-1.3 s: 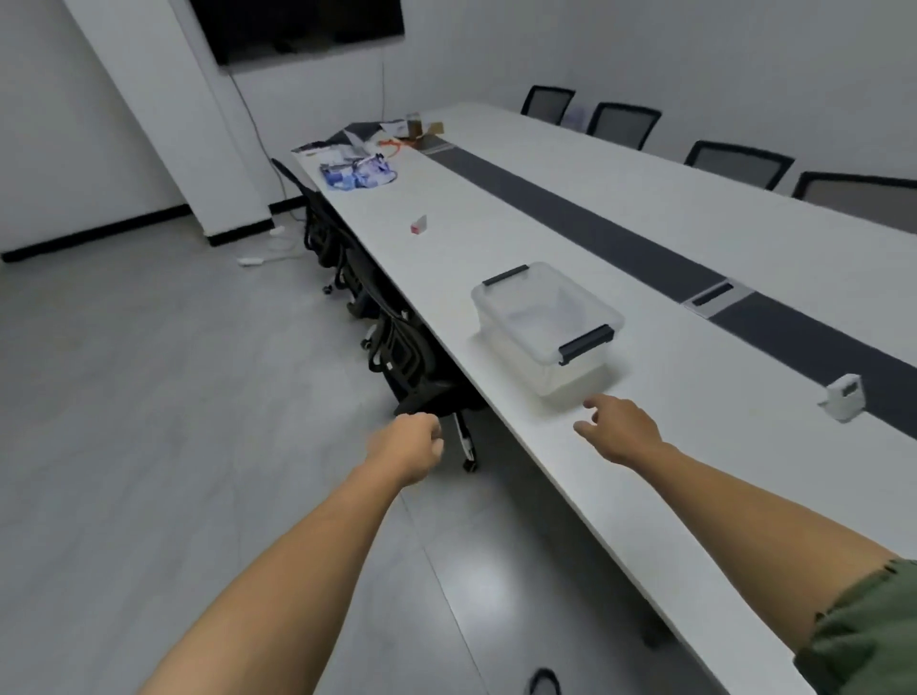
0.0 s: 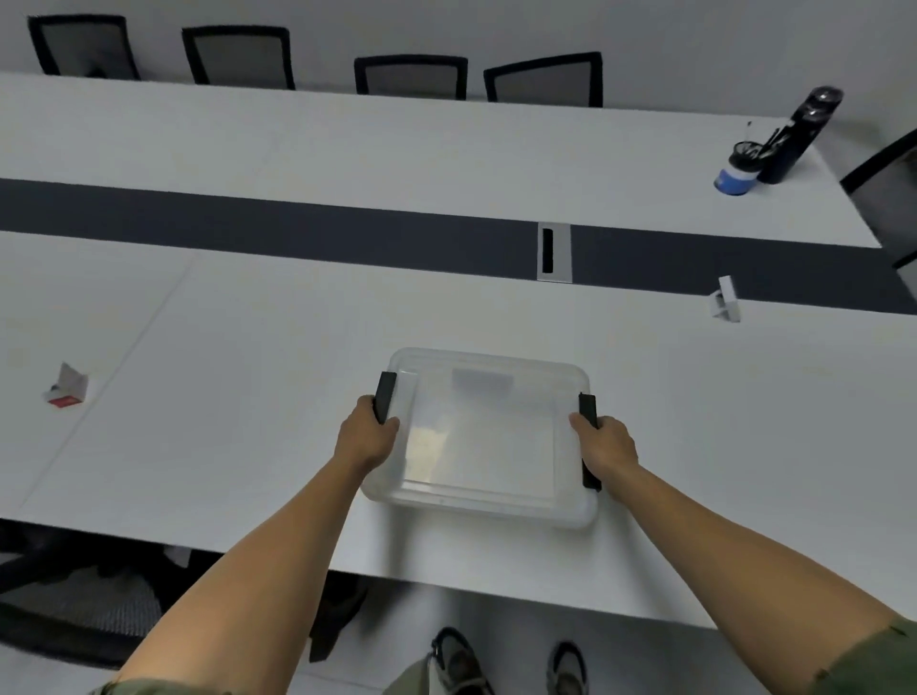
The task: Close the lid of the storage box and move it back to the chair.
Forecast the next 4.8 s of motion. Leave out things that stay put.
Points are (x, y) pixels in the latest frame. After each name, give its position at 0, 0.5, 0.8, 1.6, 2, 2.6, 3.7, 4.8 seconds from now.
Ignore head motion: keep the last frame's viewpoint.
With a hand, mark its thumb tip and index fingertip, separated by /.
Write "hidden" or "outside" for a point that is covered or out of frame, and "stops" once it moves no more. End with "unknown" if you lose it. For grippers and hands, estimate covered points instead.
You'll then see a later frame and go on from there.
clear plastic storage box with lid and black latches: (486, 436) (423, 468) outside hidden hidden hidden hidden hidden
left hand: (392, 421)/(380, 409) (297, 461)/(281, 480) outside unknown
right hand: (576, 414)/(580, 438) (502, 381)/(518, 400) (342, 506)/(376, 506) unknown

